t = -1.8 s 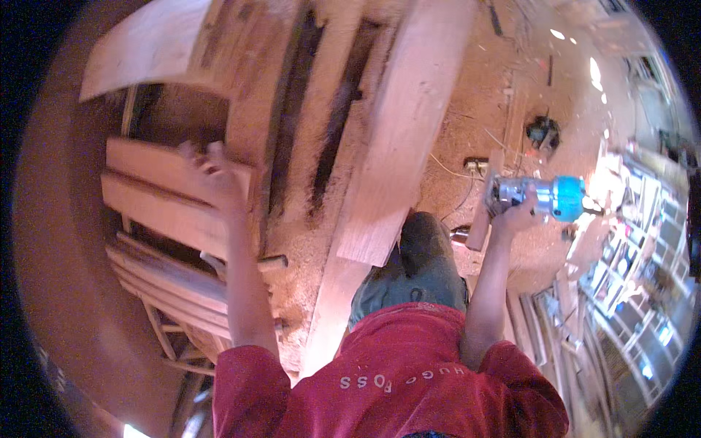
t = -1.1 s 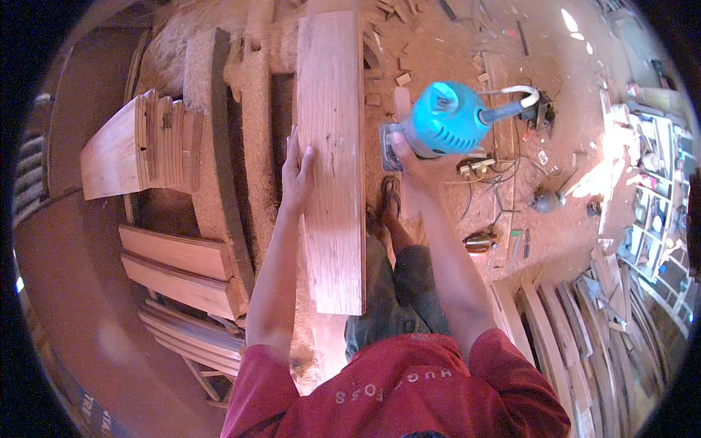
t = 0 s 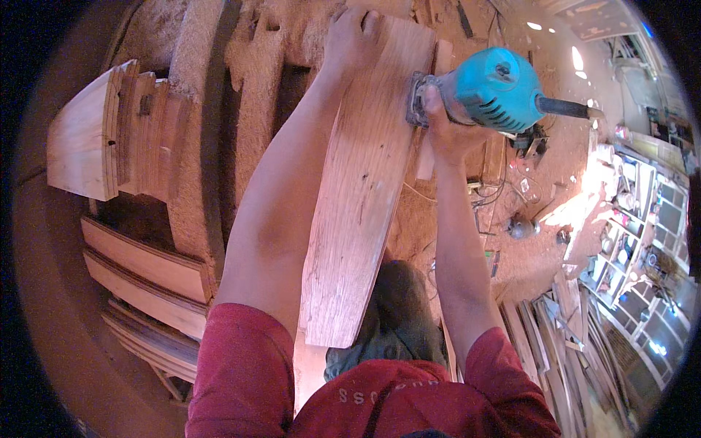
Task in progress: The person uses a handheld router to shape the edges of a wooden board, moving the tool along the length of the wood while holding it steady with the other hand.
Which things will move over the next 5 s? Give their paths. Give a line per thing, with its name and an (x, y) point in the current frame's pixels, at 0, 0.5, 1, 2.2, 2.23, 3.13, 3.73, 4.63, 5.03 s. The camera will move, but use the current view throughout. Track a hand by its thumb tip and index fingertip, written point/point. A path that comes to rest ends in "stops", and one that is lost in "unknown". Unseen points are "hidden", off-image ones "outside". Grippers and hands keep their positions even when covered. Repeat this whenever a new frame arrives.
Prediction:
blue handheld router: (480, 93) (491, 91) (493, 74) (487, 25) (488, 23) (484, 35) (475, 63) (464, 133) (449, 191)
wide wooden board: (368, 177) (368, 183) (370, 179) (368, 173) (368, 173) (362, 169) (358, 178) (352, 202) (344, 233)
left hand: (377, 16)/(373, 16) (378, 12)/(375, 19) (379, 13)/(376, 14) (383, 22)/(374, 14) (383, 22)/(375, 14) (376, 22)/(368, 17) (330, 182)/(322, 152) (333, 179)/(321, 153) (336, 172)/(324, 143)
right hand: (426, 87)/(475, 76) (430, 79)/(489, 77) (434, 62)/(495, 67) (439, 16)/(495, 19) (438, 15)/(494, 16) (429, 34)/(480, 32) (418, 63)/(483, 60) (408, 136)/(469, 120) (395, 201)/(449, 176)

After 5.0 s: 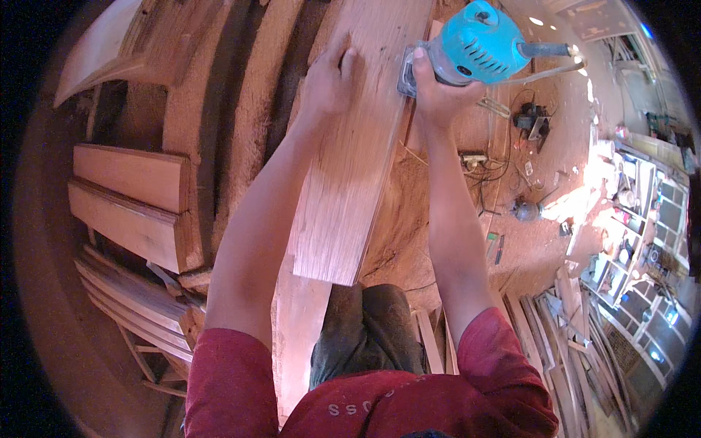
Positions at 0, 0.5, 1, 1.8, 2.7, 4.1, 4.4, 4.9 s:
blue handheld router: (468, 50) (456, 123) (439, 201) (376, 332) (376, 327) (437, 197) (445, 159) (435, 185)
wide wooden board: (356, 115) (347, 153) (351, 155) (349, 156) (352, 156) (352, 148) stops
right hand: (416, 52)/(465, 45) (393, 126)/(450, 109) (374, 197)/(415, 175) (339, 326)/(388, 303) (338, 320)/(387, 294) (378, 178)/(425, 165) (383, 154)/(440, 140) (374, 183)/(429, 162)

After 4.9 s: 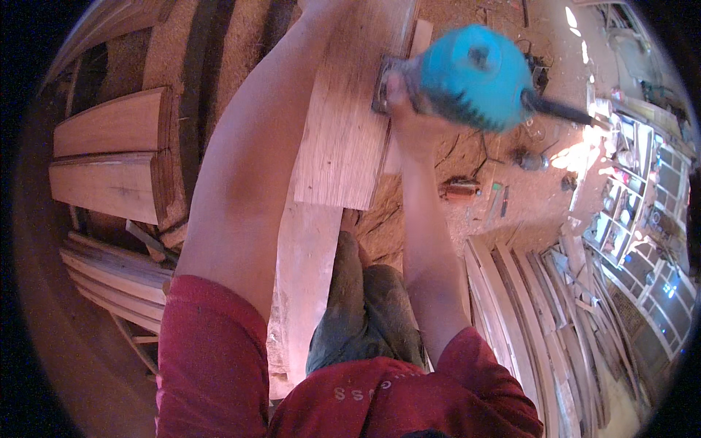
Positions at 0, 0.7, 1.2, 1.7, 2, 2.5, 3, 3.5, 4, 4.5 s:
blue handheld router: (460, 81) (404, 242) (431, 81) (432, 41) (438, 14) (440, 2) outside outside outside hidden
wide wooden board: (350, 74) (354, 64) (356, 45) (362, 21) (364, 7) outside outside outside stops
right hand: (391, 79)/(449, 61) (365, 207)/(382, 171) (379, 77)/(389, 57) (379, 38)/(396, 24) (383, 12)/(402, 1) outside outside outside outside unknown

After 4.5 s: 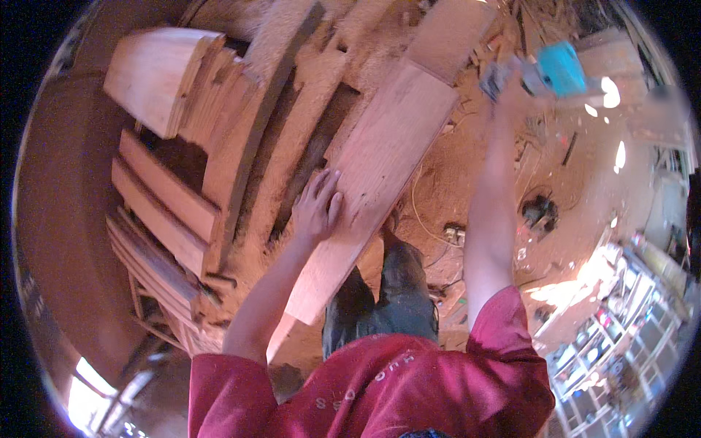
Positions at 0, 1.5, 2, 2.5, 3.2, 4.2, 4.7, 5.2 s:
blue handheld router: (544, 73) hidden hidden hidden hidden (566, 335) (547, 357) (484, 386)
wide wooden board: (370, 181) (187, 220) (162, 207) (138, 209) (147, 236) stops
left hand: (339, 195)/(335, 171) (192, 183)/(167, 198) (282, 246)/(284, 225) (223, 207)/(216, 190) unknown

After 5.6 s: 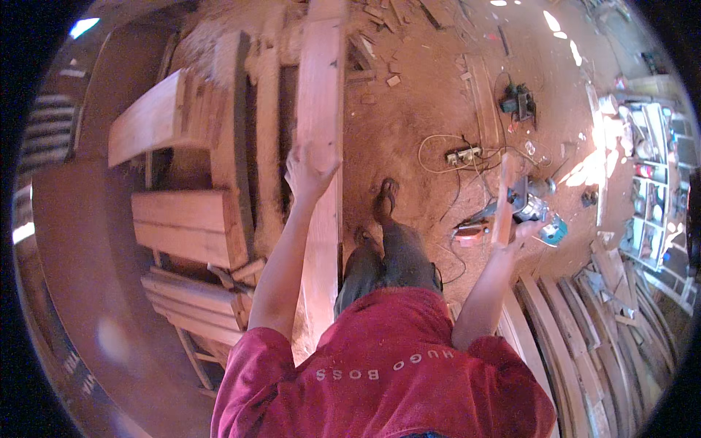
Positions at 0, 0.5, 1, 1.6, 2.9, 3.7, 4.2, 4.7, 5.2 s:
blue handheld router: (539, 218) (510, 180) (454, 103) (369, 24) (373, 22) (369, 15) (371, 7) outside outside
wooden board with dark knots: (320, 115) (314, 135) (319, 134) (347, 95) (361, 132) (358, 130) (354, 132) (351, 129) (348, 128)
left hand: (339, 165)/(306, 144) (337, 153)/(303, 118) (287, 79)/(280, 77) (315, 72)/(308, 73) (320, 77)/(312, 80) (321, 80)/(311, 81) stops
right hand: (549, 219)/(535, 198) (506, 173)/(498, 170) (422, 104)/(461, 100) (341, 36)/(362, 25) (344, 34)/(376, 14) (338, 28)/(379, 11) (340, 18)/(377, 3) (337, 7)/outside (336, 2)/outside

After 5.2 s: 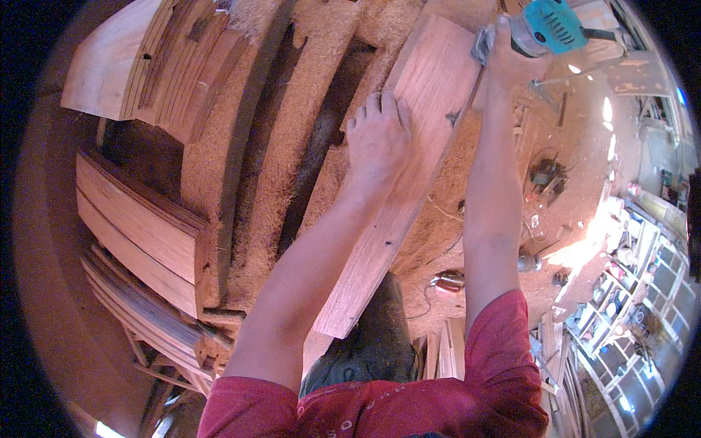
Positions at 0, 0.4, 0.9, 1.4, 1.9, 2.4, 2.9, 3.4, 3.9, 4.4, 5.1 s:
blue handheld router: (539, 30) (537, 24) (528, 52) (521, 91) (516, 116) (495, 164) (466, 220) (459, 231) (444, 251) (409, 299) (385, 325)
wooden board with dark knots: (405, 177) (403, 177) (403, 173) (402, 174) (401, 179) (400, 181) (389, 188) (360, 229) (354, 240) (351, 254) (355, 255)
left hand: (404, 105)/(388, 96) (401, 103)/(385, 95) (398, 99)/(385, 93) (401, 97)/(387, 94) (403, 96)/(388, 92) (401, 96)/(386, 91) (403, 89)/(386, 80) (353, 189)/(341, 161) (350, 208)/(342, 176) (347, 214)/(333, 177) (347, 216)/(338, 182)
right hand: (495, 17)/(538, 28) (497, 7)/(542, 19) (485, 42)/(533, 50) (473, 81)/(523, 83) (465, 105)/(518, 100) (441, 154)/(494, 142) (417, 206)/(464, 196) (405, 219)/(461, 210) (392, 243)/(452, 239) (363, 292)/(403, 285) (378, 315)/(367, 296)

